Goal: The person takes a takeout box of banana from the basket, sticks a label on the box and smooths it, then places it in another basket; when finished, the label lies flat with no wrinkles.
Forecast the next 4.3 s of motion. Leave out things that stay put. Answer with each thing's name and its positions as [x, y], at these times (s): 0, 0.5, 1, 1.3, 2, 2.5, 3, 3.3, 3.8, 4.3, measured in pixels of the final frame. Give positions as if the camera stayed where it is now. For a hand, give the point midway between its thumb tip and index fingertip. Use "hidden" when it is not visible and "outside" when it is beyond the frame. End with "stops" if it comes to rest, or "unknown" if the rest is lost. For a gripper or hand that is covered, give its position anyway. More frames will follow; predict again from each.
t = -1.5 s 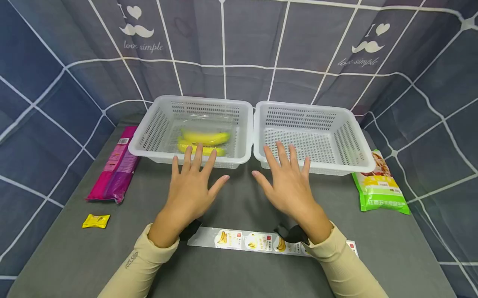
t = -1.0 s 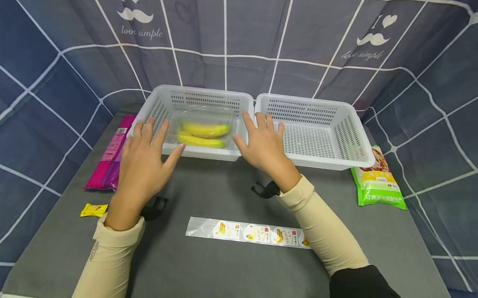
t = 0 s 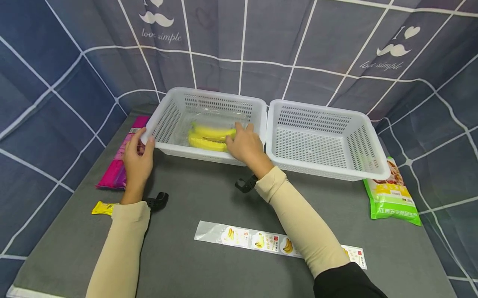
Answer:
clear plastic box of bananas: [211, 133] [209, 132] [207, 132] [207, 132] [208, 128] [223, 118] [232, 125] [246, 144] [263, 181] [275, 203]
right hand: [230, 127] [223, 125] [221, 125] [220, 126] [222, 121] [243, 114] [266, 125] [283, 143] [306, 180] [319, 205]

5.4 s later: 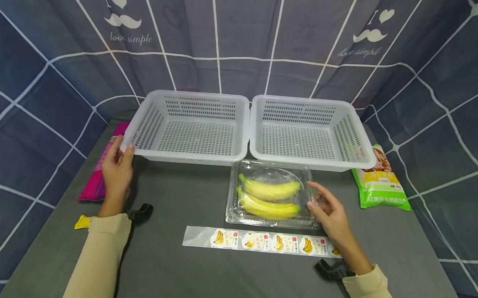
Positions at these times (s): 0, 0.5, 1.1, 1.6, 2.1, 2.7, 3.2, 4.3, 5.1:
white banana label sticker: [224, 238] [224, 238] [224, 238] [224, 238] [226, 238] [226, 240] [225, 240] [219, 221] [258, 202]
left hand: [121, 141] [121, 146] [198, 188] [218, 234] [219, 238] [217, 239] [216, 235] [207, 226] [243, 202]

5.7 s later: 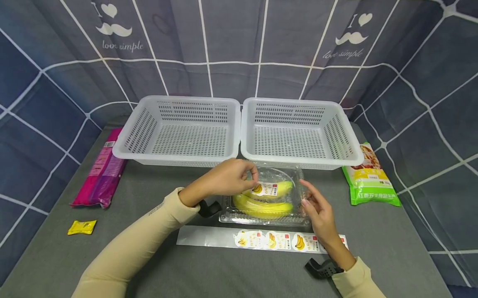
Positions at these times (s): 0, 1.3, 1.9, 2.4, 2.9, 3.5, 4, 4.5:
left hand: [256, 186] [254, 178] [231, 178] [227, 185] [232, 188] [232, 189] [232, 189] [238, 195]
right hand: [302, 193] [302, 193] [302, 193] [302, 195] [302, 195] [338, 178] [358, 160] [357, 158]

